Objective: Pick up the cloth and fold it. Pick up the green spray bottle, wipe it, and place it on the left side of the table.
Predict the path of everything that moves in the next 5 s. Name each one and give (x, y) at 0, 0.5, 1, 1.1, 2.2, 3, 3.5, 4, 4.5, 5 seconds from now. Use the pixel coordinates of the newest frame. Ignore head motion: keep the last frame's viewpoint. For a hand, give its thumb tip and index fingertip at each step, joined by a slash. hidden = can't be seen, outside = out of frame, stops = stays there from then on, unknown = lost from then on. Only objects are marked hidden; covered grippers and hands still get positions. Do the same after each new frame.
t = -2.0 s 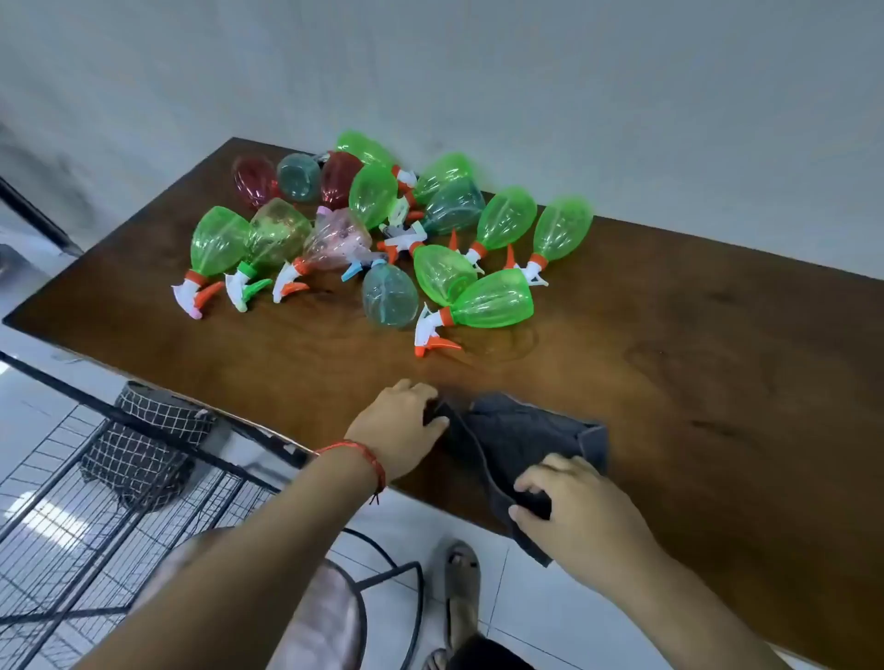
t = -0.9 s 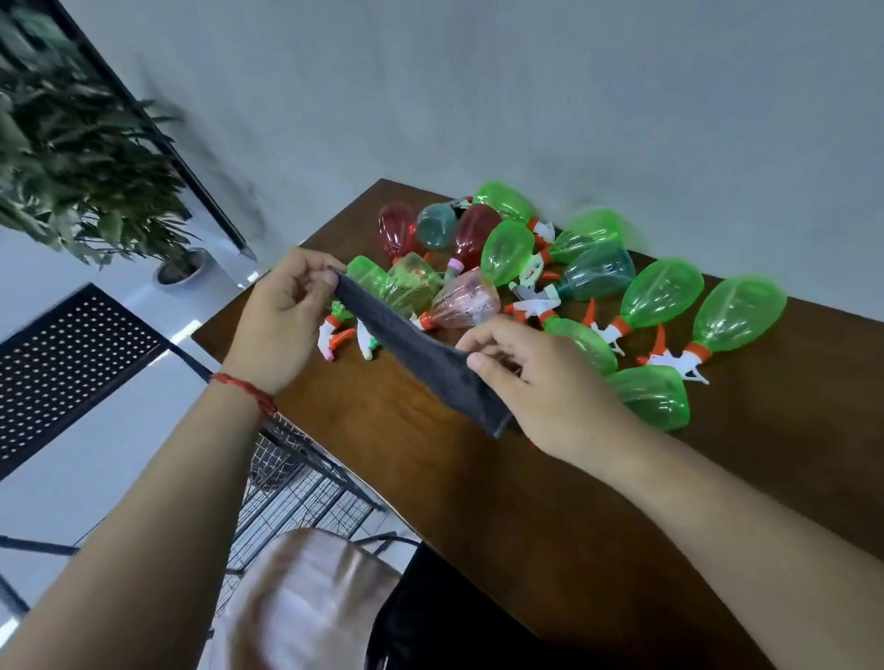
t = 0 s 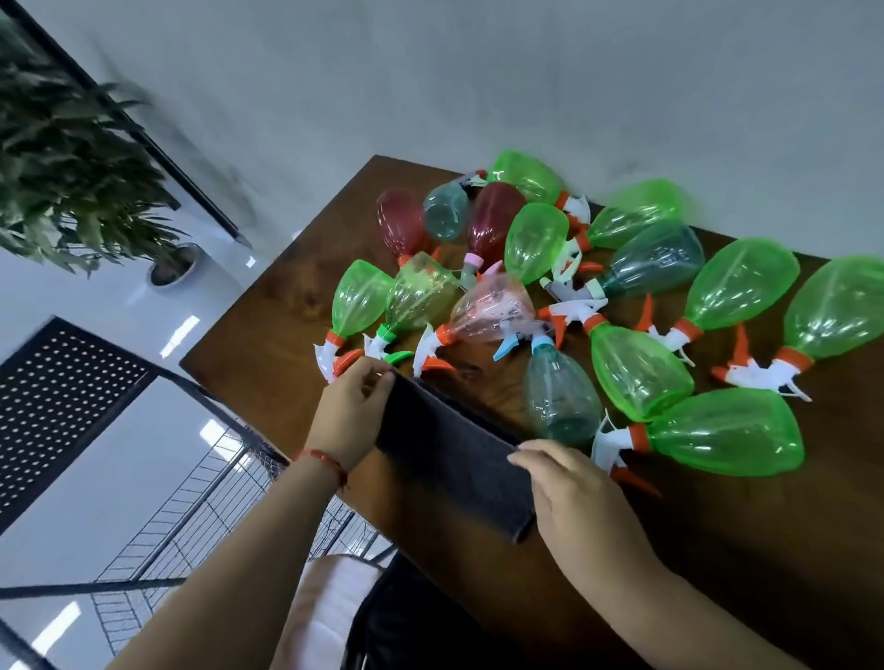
dark gray cloth: (453, 453) (466, 457) (454, 450) (448, 452) (446, 463) (455, 471) (403, 429) (401, 439) (389, 437) (411, 380)
left hand: (389, 373)/(394, 375) (391, 403)/(393, 392) (404, 444)/(420, 453) (397, 472)/(412, 467) (403, 412)/(411, 400) (431, 483)/(458, 473) (383, 362)/(419, 404) (351, 383)/(357, 380) (396, 447)/(384, 441) (389, 343)/(387, 350)
right hand: (538, 486)/(514, 459) (553, 504)/(550, 465) (497, 523)/(499, 505) (487, 525)/(485, 507) (512, 481)/(508, 463) (500, 490)/(504, 496) (400, 418)/(405, 381) (423, 473)/(410, 454) (406, 438)/(400, 424) (426, 366)/(422, 341)

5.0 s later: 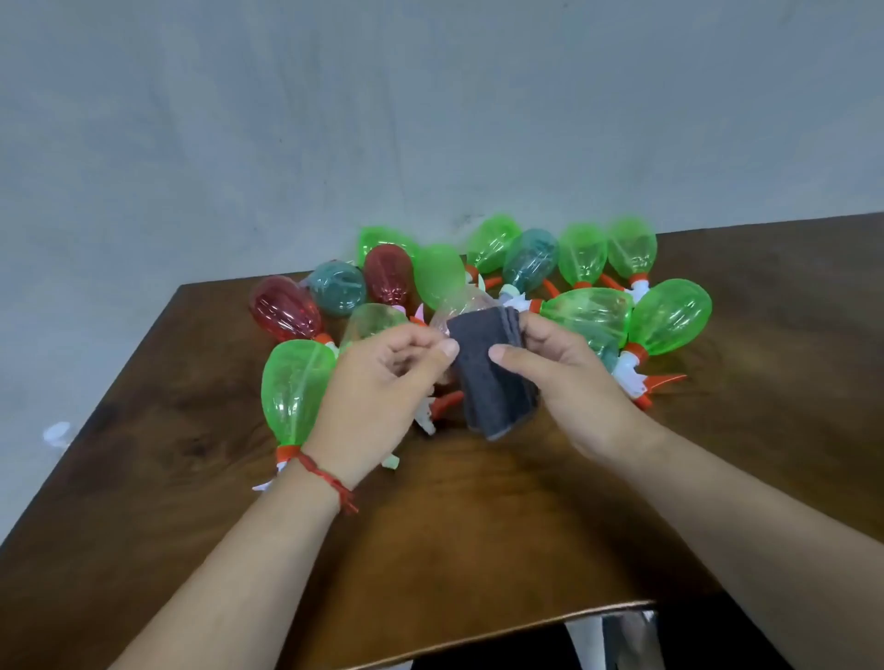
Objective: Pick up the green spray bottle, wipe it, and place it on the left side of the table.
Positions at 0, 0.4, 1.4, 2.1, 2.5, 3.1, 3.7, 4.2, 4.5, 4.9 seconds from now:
dark gray cloth: (492, 373) (457, 330) (464, 360) (445, 397) (440, 409) (459, 381) (452, 377) (493, 337) (490, 340) (511, 308)
green spray bottle with pink nozzle tip: (296, 401) (296, 401) (296, 401) (296, 401) (294, 396) (295, 430) (339, 375) (437, 318) (433, 336) (465, 337)
left hand: (449, 347)/(454, 352) (345, 314)/(353, 298) (315, 343)/(348, 323) (247, 443)/(287, 416) (279, 458)/(314, 441) (315, 416)/(284, 370) (377, 408)/(300, 345) (481, 369)/(430, 273) (464, 401)/(429, 283) (486, 401)/(447, 289)
right hand: (496, 352)/(477, 330) (467, 315)/(452, 295) (468, 341)/(457, 325) (452, 379)/(442, 371) (451, 395)/(438, 380) (468, 359)/(454, 349) (462, 361)/(447, 344) (489, 332)/(480, 300) (496, 325)/(487, 305) (509, 314)/(496, 283)

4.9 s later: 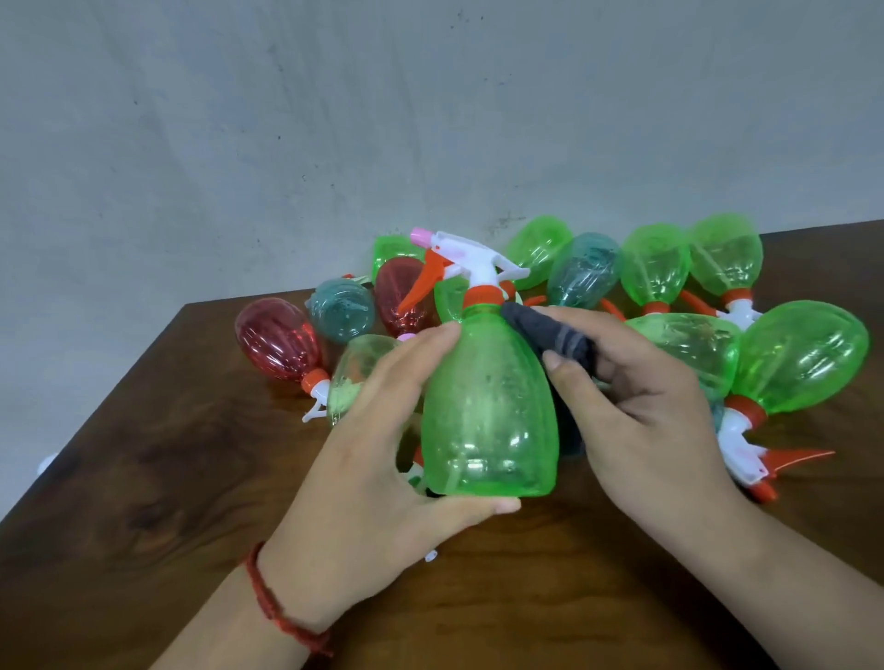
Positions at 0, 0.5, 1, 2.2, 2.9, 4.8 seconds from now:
dark gray cloth: (557, 352) (537, 372) (521, 421) (523, 439) (527, 429) (550, 396)
green spray bottle with pink nozzle tip: (488, 392) (469, 408) (416, 373) (422, 376) (435, 384) hidden
left hand: (515, 504)/(457, 326) (514, 528)/(449, 325) (483, 462)/(395, 302) (484, 465)/(408, 313) (498, 469)/(420, 319) unknown
right hand: (553, 360)/(533, 317) (548, 368)/(509, 323) (560, 407)/(488, 387) (570, 413)/(493, 398) (562, 410)/(489, 385) (572, 393)/(515, 358)

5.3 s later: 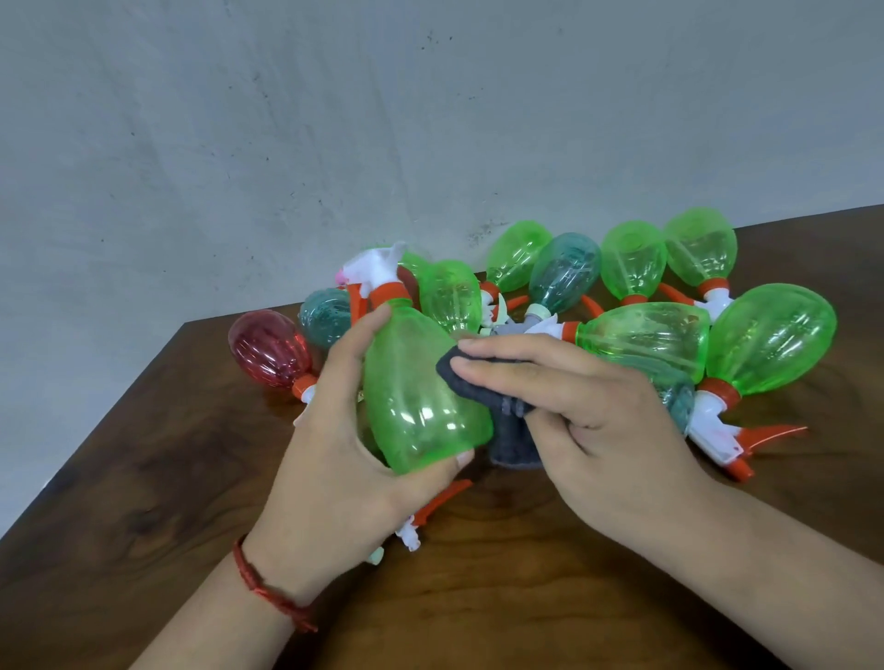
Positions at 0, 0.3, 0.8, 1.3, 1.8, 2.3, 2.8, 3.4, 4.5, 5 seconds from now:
dark gray cloth: (500, 410) (530, 387) (488, 422) (534, 388) (501, 424) (527, 384) (477, 397) (538, 391) (533, 382) (460, 398)
green spray bottle with pink nozzle tip: (417, 380) (409, 377) (395, 371) (468, 417) (397, 369) (468, 413) (426, 388) (466, 413) (461, 402) (411, 380)
right hand: (541, 398)/(462, 366) (539, 368)/(486, 341) (536, 409)/(455, 392) (542, 367)/(490, 339) (543, 403)/(466, 381) (541, 354)/(506, 318) (500, 391)/(464, 350) (518, 339)/(491, 317) (527, 341)/(492, 314) (488, 401)/(457, 371)

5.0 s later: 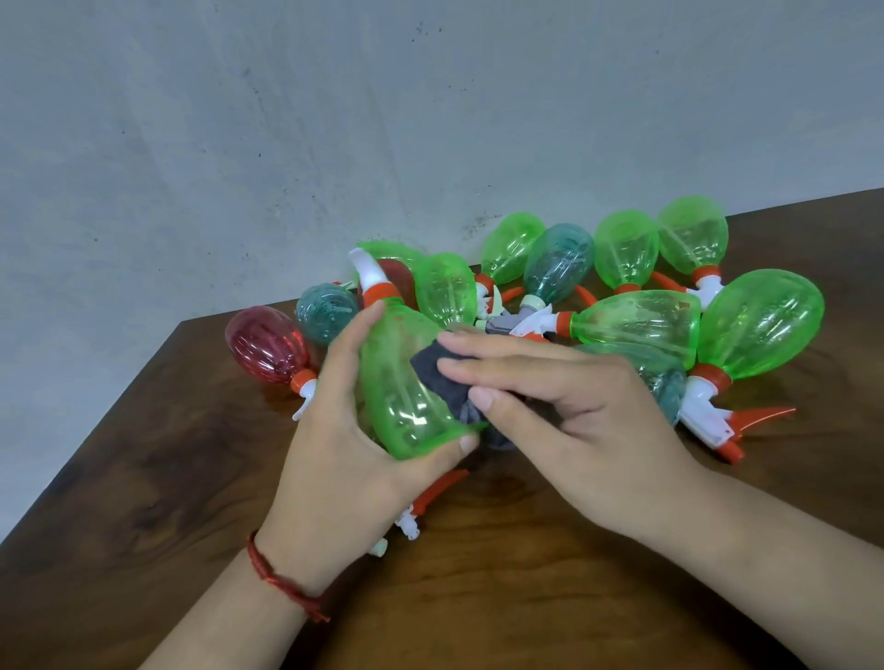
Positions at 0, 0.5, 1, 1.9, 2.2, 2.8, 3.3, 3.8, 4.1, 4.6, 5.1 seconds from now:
dark gray cloth: (456, 387) (493, 377) (469, 387) (505, 378) (450, 406) (534, 376) (451, 410) (531, 373) (508, 383) (510, 388) (520, 380)
green spray bottle with pink nozzle tip: (407, 370) (449, 395) (412, 372) (453, 391) (386, 359) (463, 389) (382, 354) (461, 390) (450, 389) (429, 370) (455, 387)
left hand: (477, 444)/(396, 306) (501, 471)/(427, 322) (484, 447)/(396, 307) (498, 475)/(425, 318) (474, 423)/(373, 297) (511, 505)/(434, 312) (463, 421)/(369, 294) (503, 514)/(440, 320) (495, 478)/(438, 319) (490, 460)/(408, 306) (501, 474)/(437, 317)
right hand: (483, 388)/(452, 360) (496, 361)/(468, 332) (489, 385)/(461, 357) (504, 360)/(479, 333) (479, 400)/(446, 373) (516, 332)/(492, 306) (477, 405)/(442, 378) (516, 331)/(484, 310) (500, 357)/(469, 327) (498, 354)/(468, 319) (509, 344)/(474, 314)

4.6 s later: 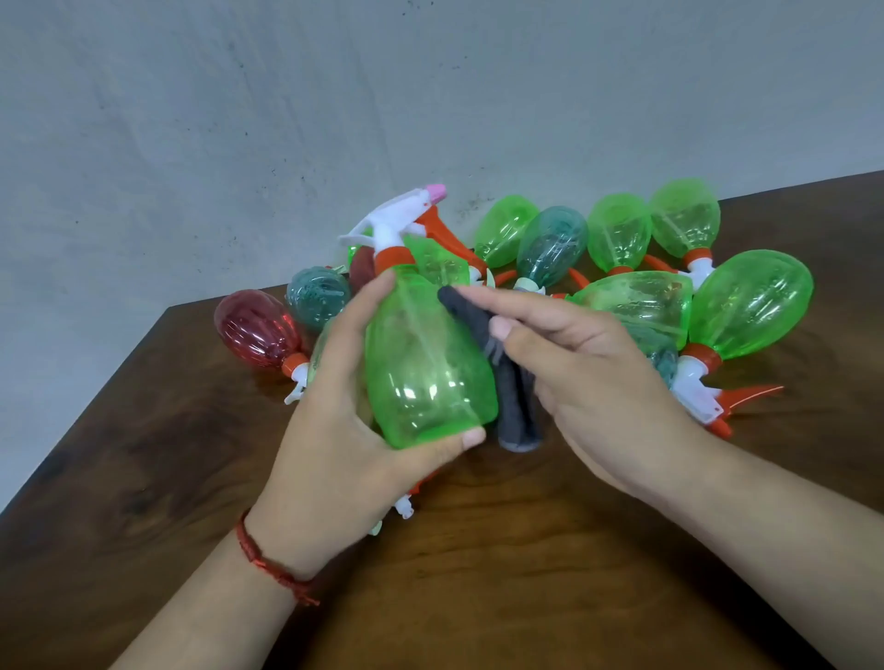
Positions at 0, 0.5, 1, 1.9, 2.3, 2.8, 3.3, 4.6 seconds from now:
dark gray cloth: (504, 366) (514, 358) (496, 365) (472, 393) (477, 384) (449, 402) (485, 374) (464, 292)
green spray bottle with pink nozzle tip: (423, 348) (449, 365) (425, 350) (380, 337) (381, 336) (379, 336) (381, 334) (464, 392)
left hand: (484, 437)/(400, 283) (495, 451)/(430, 295) (488, 435)/(403, 291) (466, 399)/(359, 268) (376, 333)/(352, 274) (377, 335)/(351, 283) (391, 341)/(337, 272) (502, 472)/(479, 315)
right hand: (492, 332)/(461, 297) (503, 322)/(467, 291) (493, 337)/(456, 306) (469, 369)/(439, 329) (476, 359)/(458, 316) (451, 364)/(437, 329) (488, 336)/(479, 300) (504, 295)/(479, 280)

